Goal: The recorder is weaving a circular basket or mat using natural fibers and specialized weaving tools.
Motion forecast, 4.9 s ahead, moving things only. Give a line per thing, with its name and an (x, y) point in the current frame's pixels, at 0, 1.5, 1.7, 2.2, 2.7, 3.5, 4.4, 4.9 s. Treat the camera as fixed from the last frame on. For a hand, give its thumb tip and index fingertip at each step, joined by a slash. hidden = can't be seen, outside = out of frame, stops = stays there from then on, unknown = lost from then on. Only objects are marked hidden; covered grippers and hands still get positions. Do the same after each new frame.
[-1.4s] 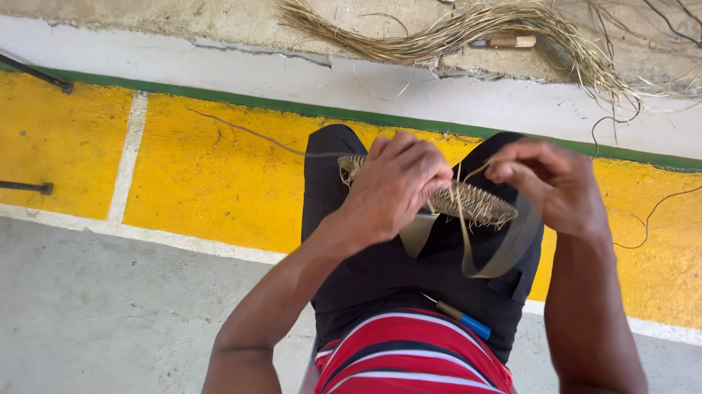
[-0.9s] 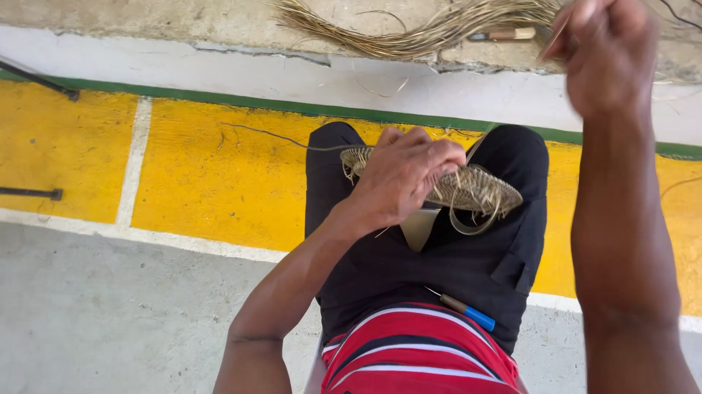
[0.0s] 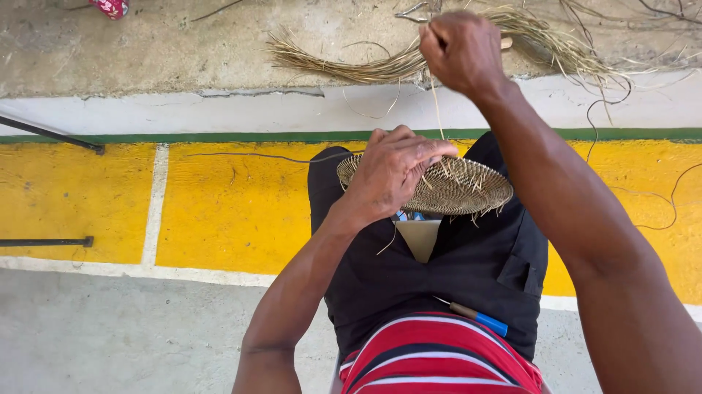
round woven basket: (426, 184) (418, 182) (419, 180) (418, 181) (418, 182) (422, 187) (413, 196) (415, 206)
pale weaving fiber strand: (437, 109) hidden (483, 133) (482, 149) (557, 202) (514, 256) (473, 216) (464, 261)
left hand: (433, 163)/(455, 149) (439, 144)/(444, 140) (438, 147)/(444, 142) (439, 145)/(446, 138) (436, 152)/(446, 139) (436, 163)/(450, 142) (428, 195)/(436, 155) (413, 225)/(407, 211)

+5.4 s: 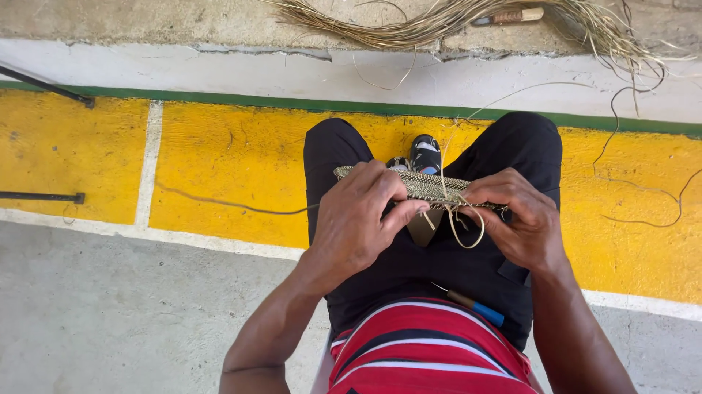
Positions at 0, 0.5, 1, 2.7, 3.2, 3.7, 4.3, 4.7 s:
round woven basket: (422, 189) (421, 170) (425, 165) (424, 164) (424, 153) stops
pale weaving fiber strand: (469, 245) (518, 162) (524, 139) hidden (545, 116) (574, 162) (559, 133) (559, 153)
left hand: (427, 210)/(403, 198) (447, 156)/(462, 134) (465, 137)/(455, 130) (454, 131)/(469, 109) (452, 117)/(474, 107) (456, 122)/(473, 108) (455, 131)/(475, 109) (451, 135)/(475, 113)
right hand: (463, 212)/(471, 197) (488, 159)/(494, 148) (502, 116)/(510, 118) unknown

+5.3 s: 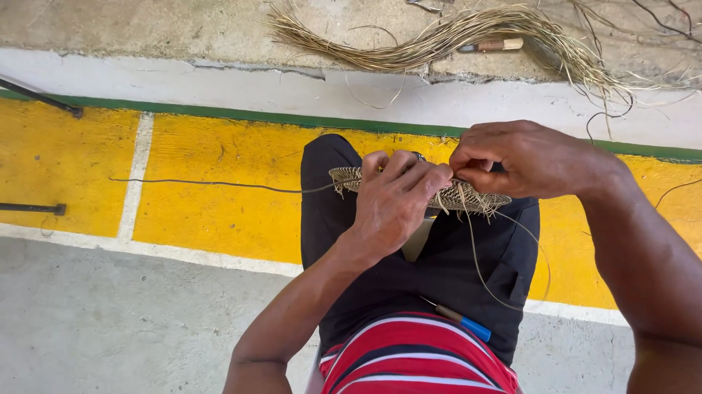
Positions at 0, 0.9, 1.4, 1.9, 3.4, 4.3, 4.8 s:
pale weaving fiber strand: (510, 305) (446, 123) (468, 120) (502, 116) (505, 240) (470, 186) hidden
left hand: (444, 185)/(447, 172) (448, 175)/(459, 162) (448, 164)/(459, 154) (450, 129)/(465, 128) (443, 155)/(471, 142) (446, 149)/(470, 141) (437, 141)/(460, 138)
right hand: (463, 176)/(454, 168) outside/(424, 9) unknown

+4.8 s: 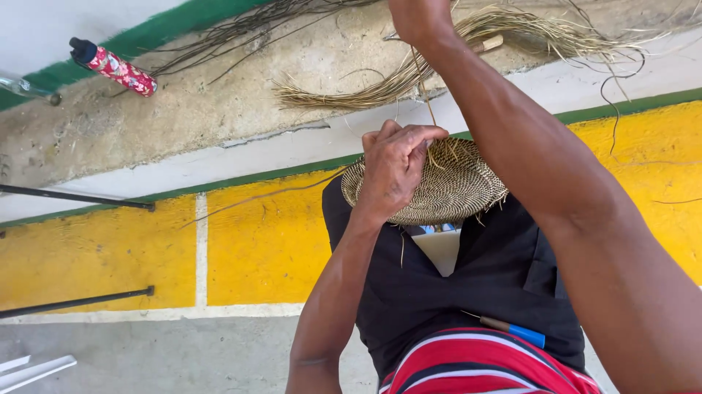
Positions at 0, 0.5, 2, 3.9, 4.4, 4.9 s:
pale weaving fiber strand: hidden hidden (484, 217) (465, 85) (500, 72) (495, 127)
left hand: (426, 144)/(445, 136) (429, 132)/(434, 122) (424, 169)/(448, 148) (429, 156)/(439, 142) (423, 153)/(433, 136) (424, 158)/(430, 138)

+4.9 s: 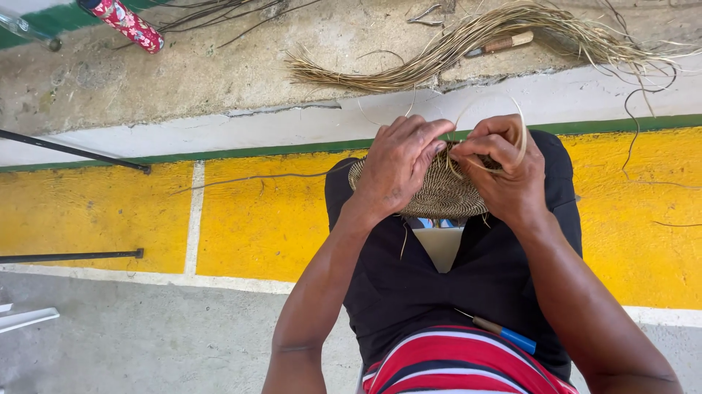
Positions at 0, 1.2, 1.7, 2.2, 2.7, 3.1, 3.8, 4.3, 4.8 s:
round woven basket: (434, 180) (445, 184) (450, 179) (440, 177) (435, 177) (437, 181) (435, 179) (433, 190) (435, 184)
pale weaving fiber strand: (520, 120) (448, 142) (447, 108) (450, 78) (496, 80) (470, 106) (487, 114) (460, 208) (461, 165)
left hand: (441, 146)/(450, 126) (440, 159)/(441, 146) (445, 144)/(445, 136) (438, 131)/(450, 122) (433, 138)/(450, 120) (434, 138)/(450, 118) (434, 138)/(448, 119) (427, 168)/(440, 152) (432, 159)/(444, 139)
right hand: (456, 154)/(463, 146) (440, 97)/(438, 109) outside (486, 112)/(498, 91) (470, 134)/(472, 129) (455, 139)/(460, 133) (454, 144)/(454, 133) (444, 161)/(433, 151) (450, 132)/(441, 132)

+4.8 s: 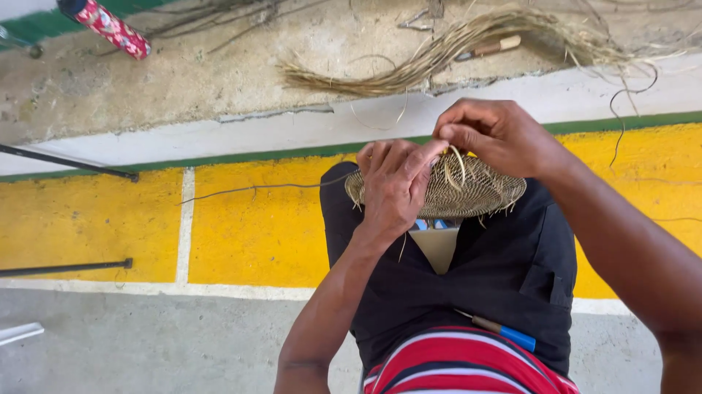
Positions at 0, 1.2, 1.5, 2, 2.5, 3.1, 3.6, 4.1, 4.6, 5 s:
round woven basket: (435, 186) (442, 188) (436, 185) (438, 184) (437, 187) (434, 191) (435, 193) (434, 208) (429, 208) (436, 210)
pale weaving fiber strand: (460, 166) (457, 120) (479, 68) (477, 72) (493, 80) (507, 99) (508, 108) (512, 192) (494, 262) (501, 233)
left hand: (431, 161)/(443, 142) (435, 150)/(434, 137) (427, 153)/(437, 130) (425, 154)/(416, 138) (429, 157)/(424, 142) (439, 166)/(435, 153) (441, 171)/(436, 158) (435, 204)/(434, 187) (428, 222)/(432, 206) (432, 216)/(438, 205)
right hand: (447, 134)/(438, 135) (550, 4)/(545, 7) (466, 128)/(478, 105) (455, 150)/(465, 146) (459, 152)/(470, 149) (464, 164)/(477, 161) (467, 172)/(478, 168) (482, 174)/(470, 162) (458, 215)/(452, 208) (483, 144)/(470, 138)

